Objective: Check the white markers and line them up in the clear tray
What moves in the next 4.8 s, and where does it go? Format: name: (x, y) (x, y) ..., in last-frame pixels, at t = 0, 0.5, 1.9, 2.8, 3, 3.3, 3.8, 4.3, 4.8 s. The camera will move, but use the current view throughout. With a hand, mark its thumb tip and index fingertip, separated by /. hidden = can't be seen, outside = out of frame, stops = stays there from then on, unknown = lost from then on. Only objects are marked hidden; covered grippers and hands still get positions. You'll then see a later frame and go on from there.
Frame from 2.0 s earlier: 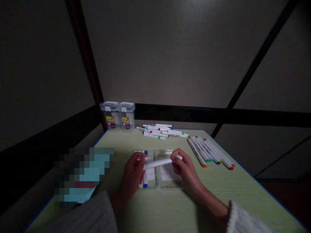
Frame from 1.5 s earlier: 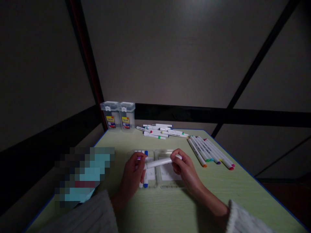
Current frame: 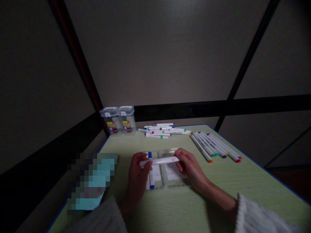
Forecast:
white marker with pink ends: (160, 161) (162, 162) (172, 161) (170, 161) (169, 161) (171, 160) stops
left hand: (150, 161)/(145, 157) (152, 162)/(150, 159) (159, 167)/(164, 166) (160, 170)/(158, 170) (159, 168)/(157, 172) (156, 165)/(156, 174) (155, 163)/(154, 173) (154, 163)/(154, 173) (153, 164)/(155, 170)
right hand: (175, 152)/(178, 161) (175, 151)/(179, 161) (179, 147)/(181, 153) (179, 149)/(182, 153) (179, 147)/(183, 154) (180, 147)/(181, 152) (182, 147)/(180, 148) (181, 147)/(180, 152) (180, 147)/(180, 152)

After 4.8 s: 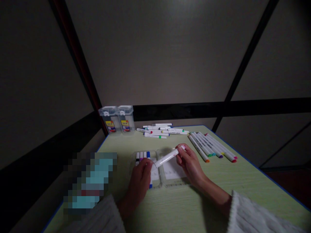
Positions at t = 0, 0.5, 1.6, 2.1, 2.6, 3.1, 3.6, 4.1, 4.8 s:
left hand: (151, 162)/(153, 169) (157, 172)/(159, 166) (157, 173)/(157, 170) (156, 172)/(157, 168) (156, 170)/(156, 170) (155, 167)/(154, 173) (152, 164)/(153, 177) (151, 160)/(152, 176) (152, 161)/(152, 173)
right hand: (178, 146)/(177, 152) (179, 145)/(179, 153) (181, 144)/(180, 149) (181, 144)/(179, 148) (181, 144)/(180, 147) (181, 145)/(180, 146) (180, 145)/(179, 146) (181, 147)/(178, 141) (180, 146)/(177, 146)

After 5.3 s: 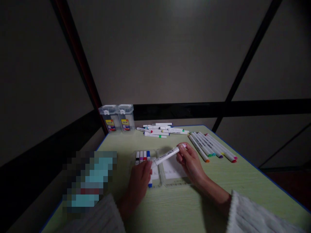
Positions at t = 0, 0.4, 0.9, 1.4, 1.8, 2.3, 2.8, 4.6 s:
white marker with pink ends: (170, 155) (168, 159) (168, 164) (172, 163) (170, 160) (170, 160) (169, 158) (170, 156)
left hand: (152, 162)/(151, 173) (157, 170)/(156, 177) (163, 177)/(161, 164) (164, 180)/(165, 166) (159, 176)/(162, 165) (156, 173)/(159, 164) (154, 169)/(158, 166) unknown
right hand: (179, 145)/(180, 151) (180, 144)/(182, 153) (180, 145)/(182, 153) (181, 144)/(186, 153) (181, 144)/(182, 151) (182, 144)/(182, 149) (182, 144)/(182, 149) (180, 145)/(182, 152)

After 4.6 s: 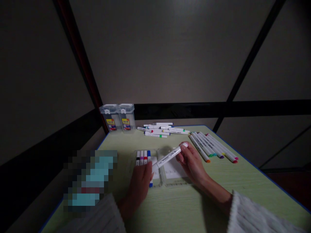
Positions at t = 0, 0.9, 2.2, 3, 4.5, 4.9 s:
white marker with pink ends: (171, 155) (168, 158) (169, 165) (170, 160) (169, 156) (169, 157)
right hand: (181, 145)/(183, 152) (180, 144)/(183, 153) (180, 144)/(183, 156) (180, 145)/(179, 151) (180, 147)/(177, 148) (179, 147)/(180, 152)

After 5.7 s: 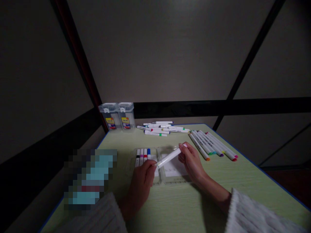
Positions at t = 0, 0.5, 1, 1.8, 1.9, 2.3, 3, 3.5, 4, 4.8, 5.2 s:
white marker with pink ends: (170, 157) (168, 159) (169, 161) (171, 161) (170, 162) (170, 164) (171, 163) (169, 159) (168, 158) (154, 156) (151, 161)
left hand: (154, 165)/(158, 170) (159, 172)/(160, 167) (159, 173)/(161, 169) (162, 175)/(161, 171) (161, 174)/(160, 171) (160, 174)/(159, 178) (157, 169)/(155, 183) (157, 168)/(158, 169) (157, 166)/(157, 166) (142, 149)/(138, 147) (142, 148)/(137, 143)
right hand: (179, 144)/(184, 153) (179, 144)/(184, 153) (179, 144)/(185, 153) (180, 143)/(186, 153) (181, 143)/(186, 153) (182, 143)/(186, 153) (182, 143)/(185, 154) (182, 143)/(185, 152) (181, 143)/(184, 153) (170, 155)/(174, 163) (164, 181)/(154, 175)

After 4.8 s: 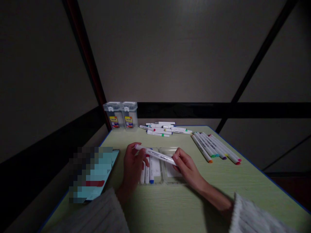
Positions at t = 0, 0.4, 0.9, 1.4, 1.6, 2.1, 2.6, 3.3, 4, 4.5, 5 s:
white marker with pink ends: (156, 155) (154, 160) (157, 158) (155, 162) (157, 166) (158, 164) (159, 161) (160, 162) (162, 162) (164, 159) (188, 135)
left hand: (145, 148)/(141, 146) (145, 147)/(141, 142) (161, 161)/(145, 140) (156, 160)/(156, 151) (156, 162)/(156, 153) (155, 164)/(160, 164) unknown
right hand: (173, 155)/(176, 163) (166, 180)/(157, 174) (163, 183)/(157, 174) (164, 175)/(156, 174) (163, 176)/(153, 171) (165, 173)/(154, 168) (170, 172)/(158, 169) (172, 172)/(158, 162) (163, 173)/(157, 165) (165, 165)/(159, 162) (194, 144)/(187, 140)

